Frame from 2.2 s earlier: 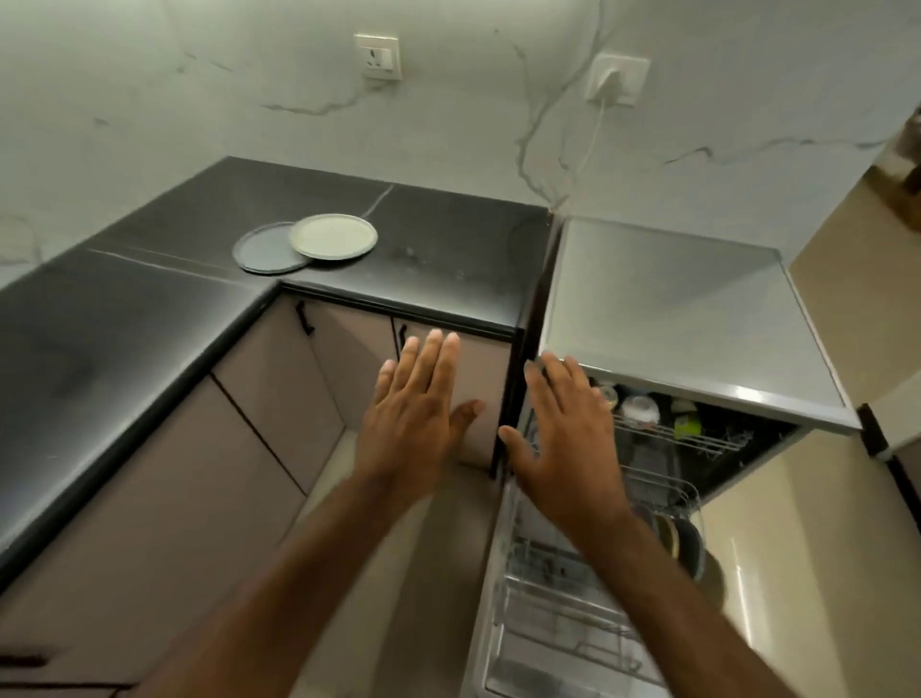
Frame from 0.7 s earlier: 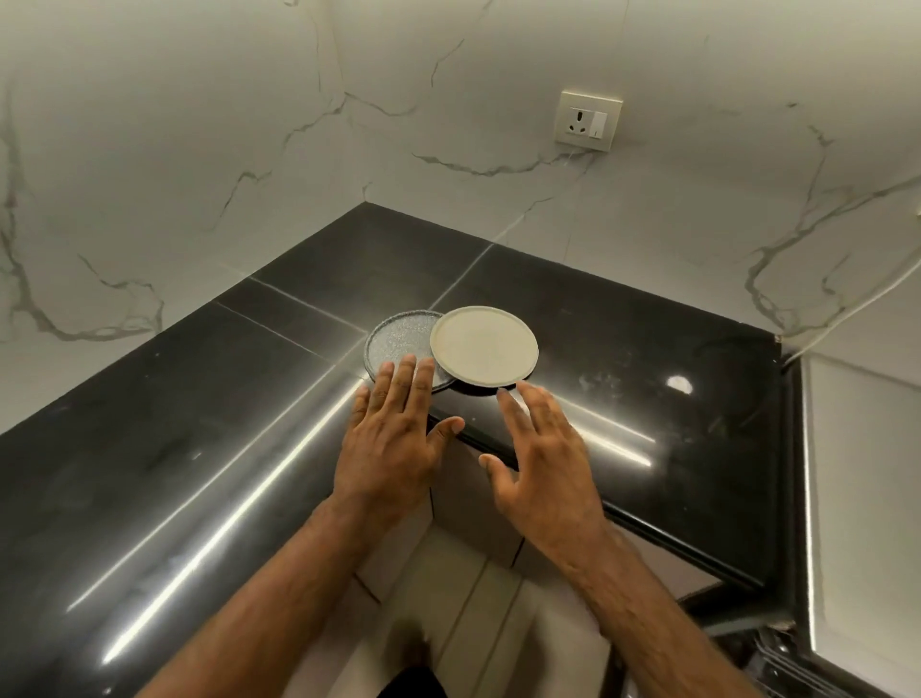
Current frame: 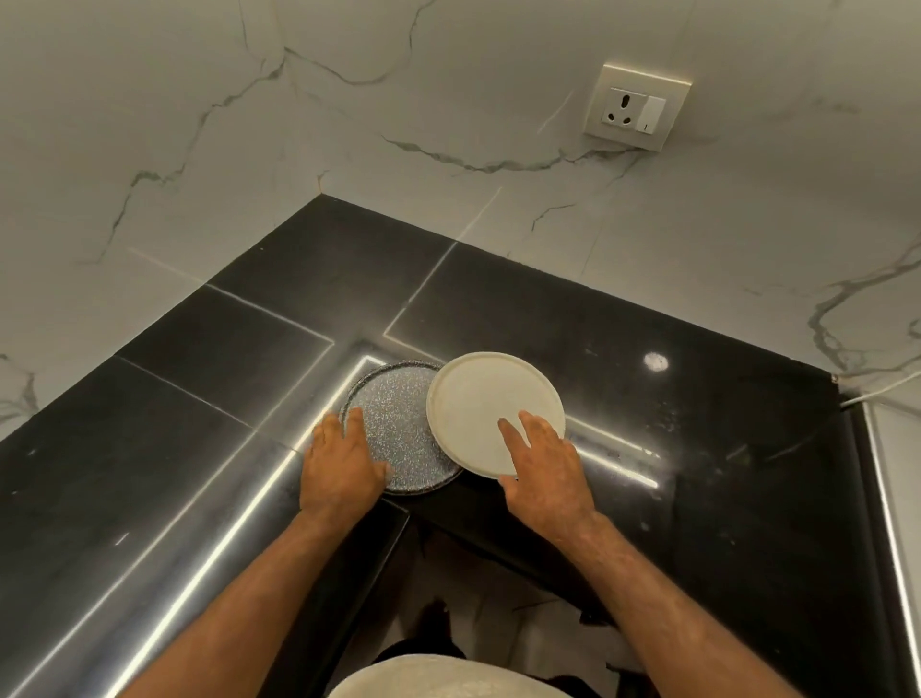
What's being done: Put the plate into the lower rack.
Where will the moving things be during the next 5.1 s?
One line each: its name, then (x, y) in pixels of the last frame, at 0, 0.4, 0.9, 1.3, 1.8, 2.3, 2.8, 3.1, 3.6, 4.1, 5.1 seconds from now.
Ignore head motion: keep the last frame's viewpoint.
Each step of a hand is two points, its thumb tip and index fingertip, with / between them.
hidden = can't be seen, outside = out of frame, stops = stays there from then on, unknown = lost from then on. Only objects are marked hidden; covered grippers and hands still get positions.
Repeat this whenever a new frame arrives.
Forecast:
gray speckled plate: (401, 427) (401, 427) (402, 426) (404, 425) (420, 434) (502, 600) outside outside outside outside outside
white plate: (495, 414) (492, 415) (496, 416) (500, 416) (513, 430) (615, 549) outside outside outside outside outside
left hand: (390, 465)/(351, 405) (374, 449)/(327, 401) (351, 424)/(328, 419) (340, 427)/(343, 434) (401, 438)/(391, 433) (473, 613)/(479, 580) outside outside outside outside outside
right hand: (504, 473)/(506, 412) (515, 431)/(551, 391) (521, 440)/(566, 410) (535, 463)/(584, 425) (554, 479)/(550, 444) (689, 591)/(687, 586) outside outside outside outside outside

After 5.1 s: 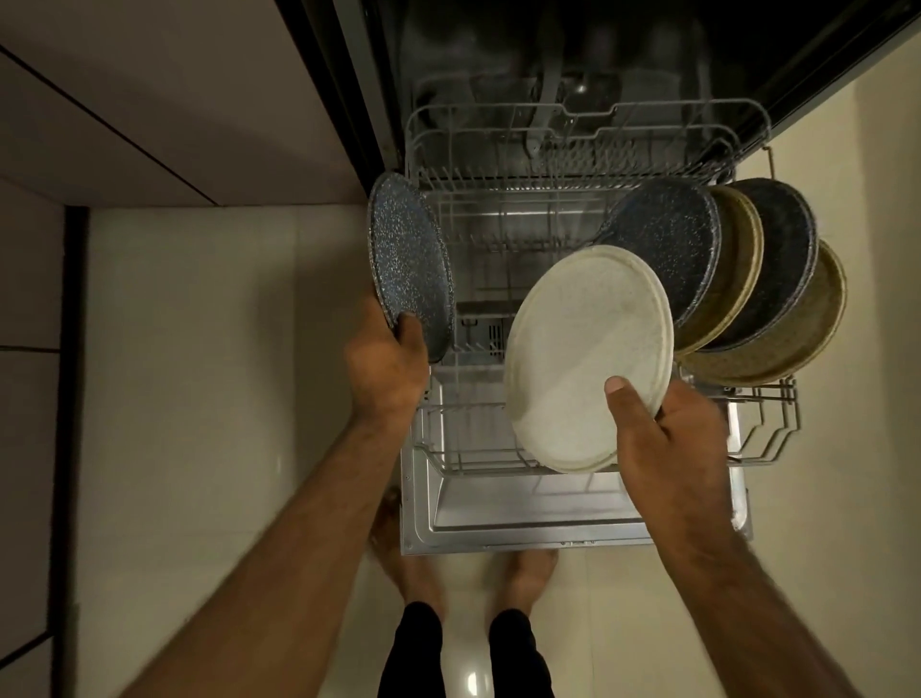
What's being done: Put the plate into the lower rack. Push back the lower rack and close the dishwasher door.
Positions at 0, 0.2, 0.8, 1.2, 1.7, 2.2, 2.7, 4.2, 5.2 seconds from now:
white plate: (589, 358) (588, 351) (568, 346) (467, 303) (454, 245) (465, 265) (465, 267) outside outside
lower wire dishwasher rack: (583, 295) (583, 295) (583, 295) (583, 295) (583, 295) (583, 295) (583, 295) (576, 194) (565, 76)
left hand: (404, 311)/(390, 302) (418, 317)/(405, 303) (473, 352)/(468, 379) (447, 322)/(437, 323) (471, 288)/(445, 270) (482, 310)/(453, 292) (504, 346)/(443, 322) (588, 324)/(581, 330) (578, 131)/(579, 145)
right hand: (619, 376)/(616, 381) (618, 368)/(612, 377) (613, 376)/(623, 351) (599, 376)/(629, 370) (626, 396)/(655, 378) (634, 405)/(660, 385) (642, 427)/(660, 406) (630, 328)/(622, 326) (626, 129)/(613, 136)

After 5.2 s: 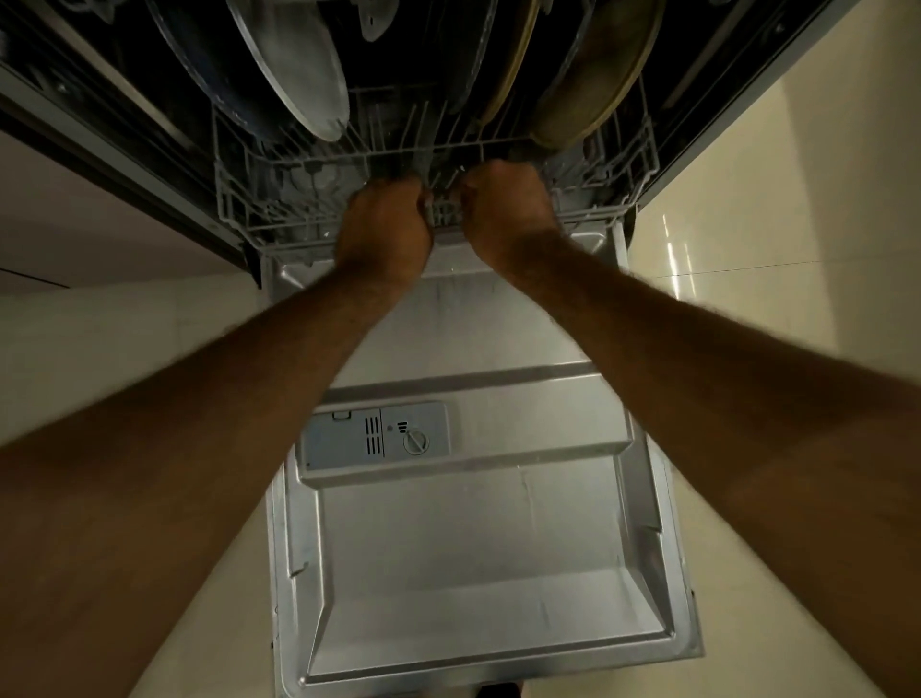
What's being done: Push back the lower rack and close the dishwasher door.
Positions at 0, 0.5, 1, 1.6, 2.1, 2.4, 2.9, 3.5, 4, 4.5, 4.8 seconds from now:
lower wire dishwasher rack: (432, 122) (428, 103) (435, 122) (435, 122) (435, 122) (435, 122) (435, 122) (435, 122) (435, 122) hidden hidden
stainless steel dishwasher door: (468, 446) (468, 446) (468, 446) (468, 446) (468, 446) (468, 446) (464, 462) (482, 577) (526, 573) (481, 132) outside
left hand: (410, 199)/(418, 213) (410, 167)/(425, 187) (446, 318)/(411, 240) (464, 663)/(436, 582) outside outside/(422, 694) outside/(432, 687) outside unknown
right hand: (472, 192)/(463, 198) (464, 151)/(458, 160) (458, 306)/(471, 226) (478, 663)/(497, 586) outside outside/(528, 689) (518, 696)/(511, 677) outside unknown

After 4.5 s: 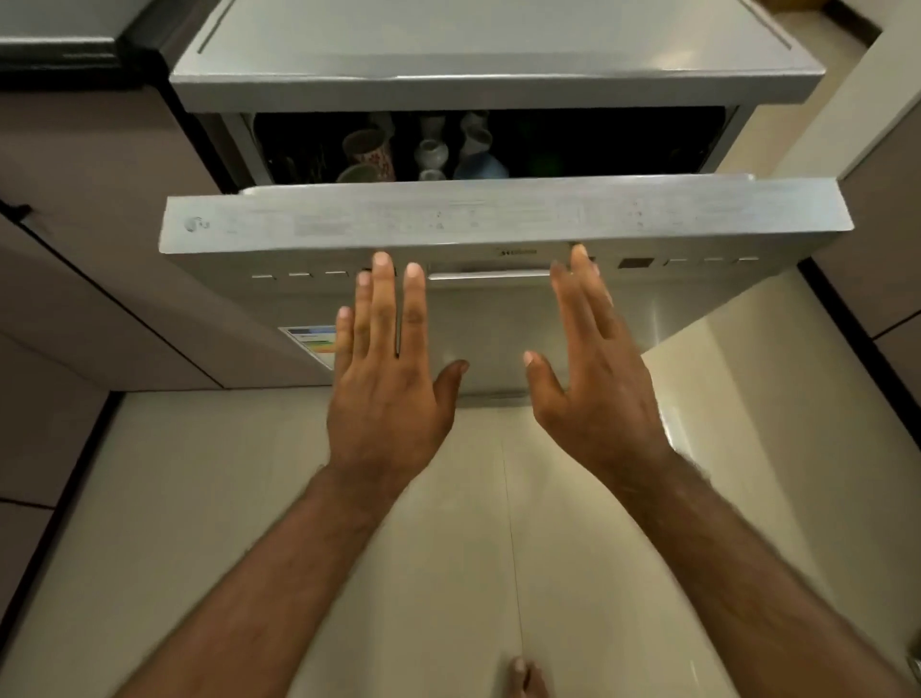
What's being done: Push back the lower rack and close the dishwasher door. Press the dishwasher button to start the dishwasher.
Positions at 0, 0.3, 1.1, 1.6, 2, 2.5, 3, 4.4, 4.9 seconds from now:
stainless steel dishwasher door: (501, 302) (497, 279) (491, 256) stops
left hand: (463, 357)/(404, 272) (463, 275)/(409, 193) (446, 127)/(403, 47) (448, 116)/(407, 60) (448, 117)/(405, 58) (456, 26)/outside unknown
right hand: (530, 351)/(561, 260) (542, 266)/(564, 186) (532, 114)/(577, 34) (531, 107)/(587, 41) (532, 107)/(585, 46) (527, 62)/outside unknown

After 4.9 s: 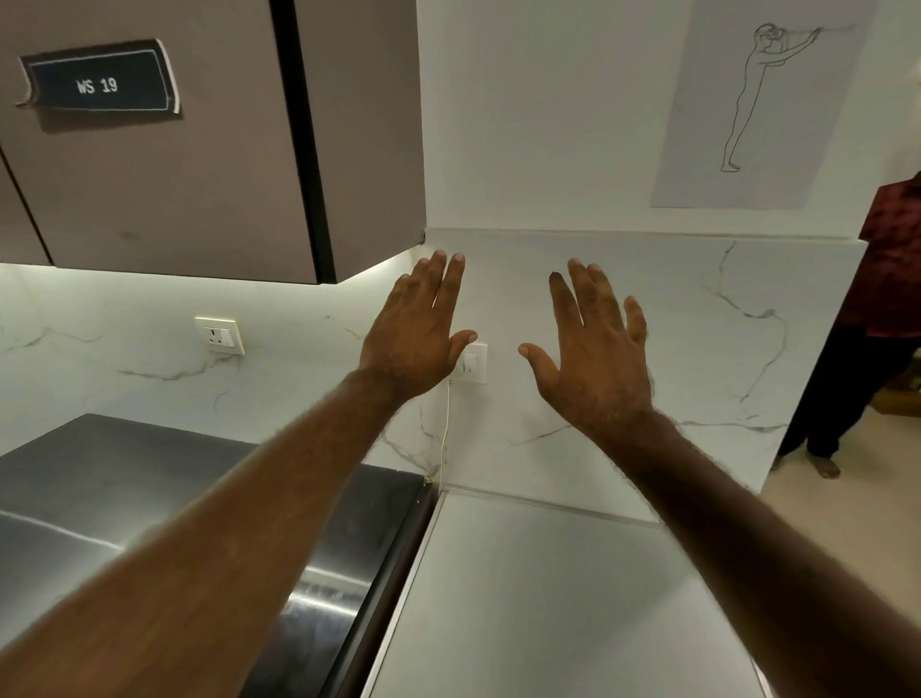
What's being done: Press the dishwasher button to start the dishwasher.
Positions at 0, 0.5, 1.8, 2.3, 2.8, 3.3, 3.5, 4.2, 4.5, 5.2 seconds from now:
left hand: (479, 325)/(455, 256) (453, 383)/(466, 329) (491, 322)/(460, 265) (468, 297)/(415, 215) (346, 420)/(258, 271) outside/(297, 559) outside outside outside outside
right hand: (524, 336)/(565, 269) (524, 353)/(554, 302) (530, 339)/(561, 276) (523, 288)/(579, 187) (434, 476)/(543, 284) outside outside outside outside outside

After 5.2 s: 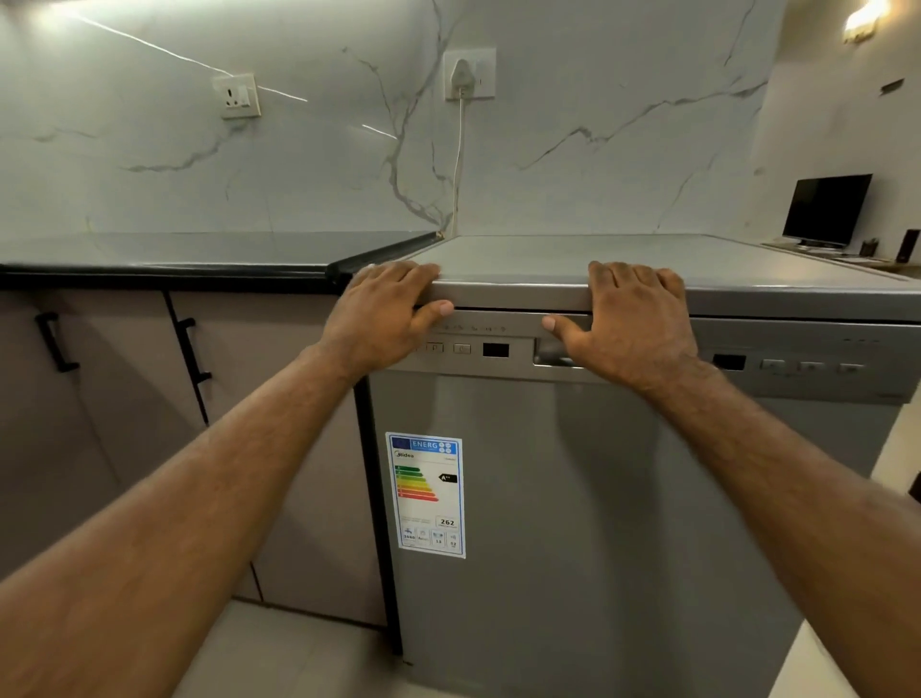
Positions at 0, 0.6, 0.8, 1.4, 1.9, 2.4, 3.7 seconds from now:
left hand: (442, 305)/(429, 268) (426, 412)/(402, 341) (421, 410)/(403, 343) (433, 433)/(400, 343) (439, 434)/(399, 344) (438, 435)/(400, 344) (492, 384)/(466, 324)
right hand: (547, 316)/(599, 273) (560, 324)/(593, 267) (572, 324)/(593, 266) (588, 337)/(592, 268) (589, 340)/(591, 267) (590, 342)/(592, 267) (574, 336)/(593, 260)

